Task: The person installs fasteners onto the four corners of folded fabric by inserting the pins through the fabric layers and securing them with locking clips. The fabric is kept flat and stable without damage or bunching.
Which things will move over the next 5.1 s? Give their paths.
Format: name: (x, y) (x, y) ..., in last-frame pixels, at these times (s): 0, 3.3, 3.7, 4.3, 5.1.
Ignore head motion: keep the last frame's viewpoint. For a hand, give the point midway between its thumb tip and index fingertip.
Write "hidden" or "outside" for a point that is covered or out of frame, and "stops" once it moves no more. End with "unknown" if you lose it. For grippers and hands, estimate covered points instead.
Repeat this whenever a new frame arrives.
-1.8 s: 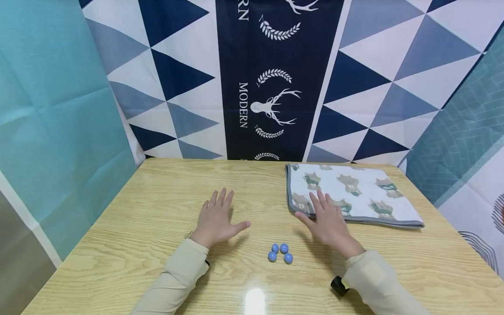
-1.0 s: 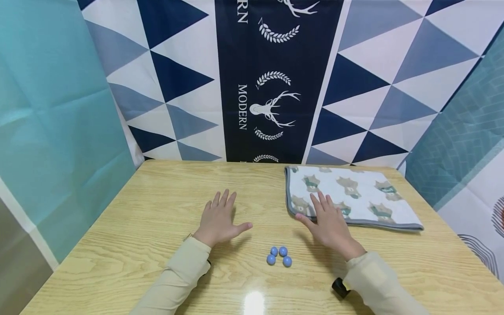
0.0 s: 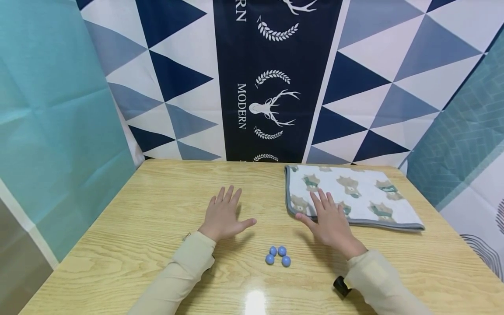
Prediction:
folded bear-print fabric: (350, 196) (342, 197) (332, 197) (305, 195) (284, 194)
left hand: (256, 204) (291, 207) (279, 205) (254, 204) (233, 205)

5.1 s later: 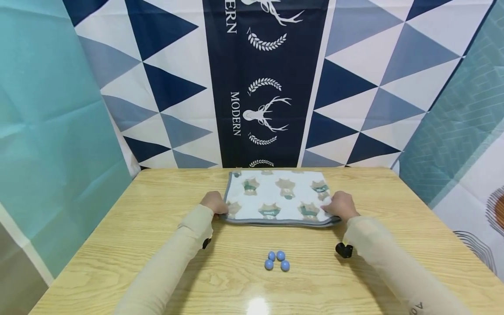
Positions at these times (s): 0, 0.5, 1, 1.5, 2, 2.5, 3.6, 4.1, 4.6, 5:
folded bear-print fabric: (280, 197) (269, 198) (262, 197) (262, 197) (261, 198) (262, 199) stops
fastener pin with pale blue base: (190, 247) (190, 247) (190, 247) (190, 247) (190, 247) (190, 247) hidden hidden (204, 222) (206, 211)
left hand: (229, 210) (219, 212) (214, 213) (212, 214) (208, 214) (202, 233) (203, 246) (203, 248) (215, 222) (218, 211)
right hand: (336, 206) (324, 206) (318, 206) (318, 208) (317, 202) (279, 203) (225, 225) (229, 219) (230, 203) (230, 198)

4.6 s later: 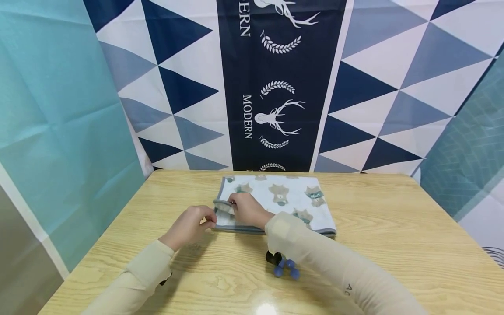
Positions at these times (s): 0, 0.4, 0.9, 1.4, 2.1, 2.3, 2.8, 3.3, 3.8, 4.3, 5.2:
round blue locking clip: (282, 263) (282, 263) (282, 263) (282, 263) (282, 263) (282, 263) (282, 263) (279, 261) (266, 233) (251, 208) (242, 195)
fastener pin with pale blue base: (213, 225) (216, 213) (218, 208) hidden hidden hidden hidden hidden hidden hidden hidden
left hand: (223, 225) (227, 214) (229, 206) (233, 203) (233, 205) (232, 205) (231, 203) (232, 204) (234, 204) (238, 202) (242, 201)
right hand: (239, 206) (239, 202) (239, 202) (237, 203) (254, 209) (264, 228) (287, 262) (285, 262) (273, 234) (260, 208) (251, 193)

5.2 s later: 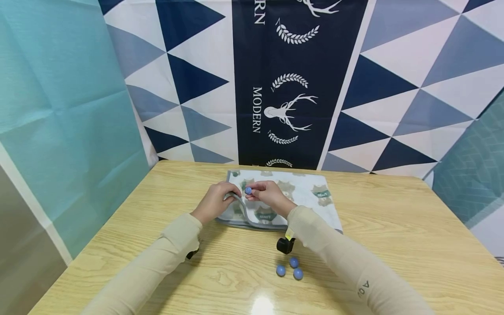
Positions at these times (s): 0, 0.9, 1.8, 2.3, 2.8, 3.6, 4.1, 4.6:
right hand: (258, 190) (257, 189) (256, 190) (256, 190) (255, 191) (254, 192) (256, 190) (249, 202)

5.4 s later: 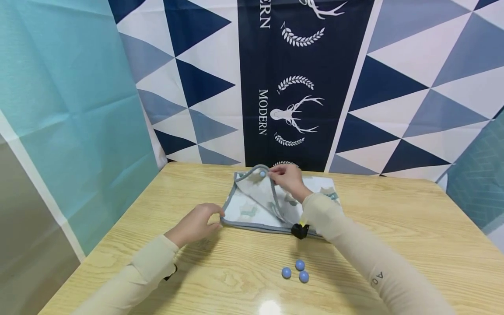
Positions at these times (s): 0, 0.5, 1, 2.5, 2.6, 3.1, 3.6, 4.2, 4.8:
fastener pin with pale blue base: (262, 173) (283, 169) (290, 175) (288, 179) stops
fastener pin with pale blue base: hidden hidden hidden (215, 230) (216, 229) (218, 228) (223, 218) (234, 202) (236, 198)
left hand: (231, 221) (217, 244) (214, 248) (224, 232) (224, 231) (226, 229) (232, 220) (241, 203) (244, 199)
right hand: (277, 174) (300, 170) (306, 178) (238, 223) (238, 224) (240, 219) (243, 206) (252, 188) (252, 187)

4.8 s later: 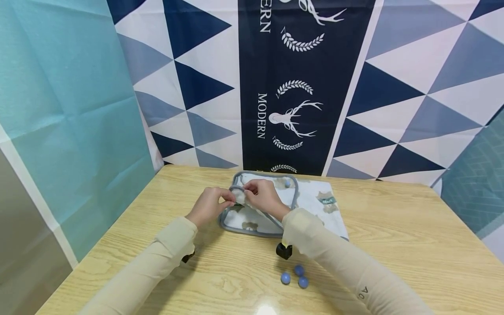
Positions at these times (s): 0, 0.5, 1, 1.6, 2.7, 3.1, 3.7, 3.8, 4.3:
round blue locking clip: (285, 278) (285, 278) (285, 278) (285, 278) (284, 277) (274, 259) (257, 196) (254, 193) (251, 189)
left hand: (243, 203) (243, 192) (247, 194) (246, 195) (243, 197) (244, 197) (249, 199) stops
right hand: (251, 191) (250, 193) (248, 195) (257, 199) (292, 281) (280, 262) (263, 199) (262, 196) (258, 191)

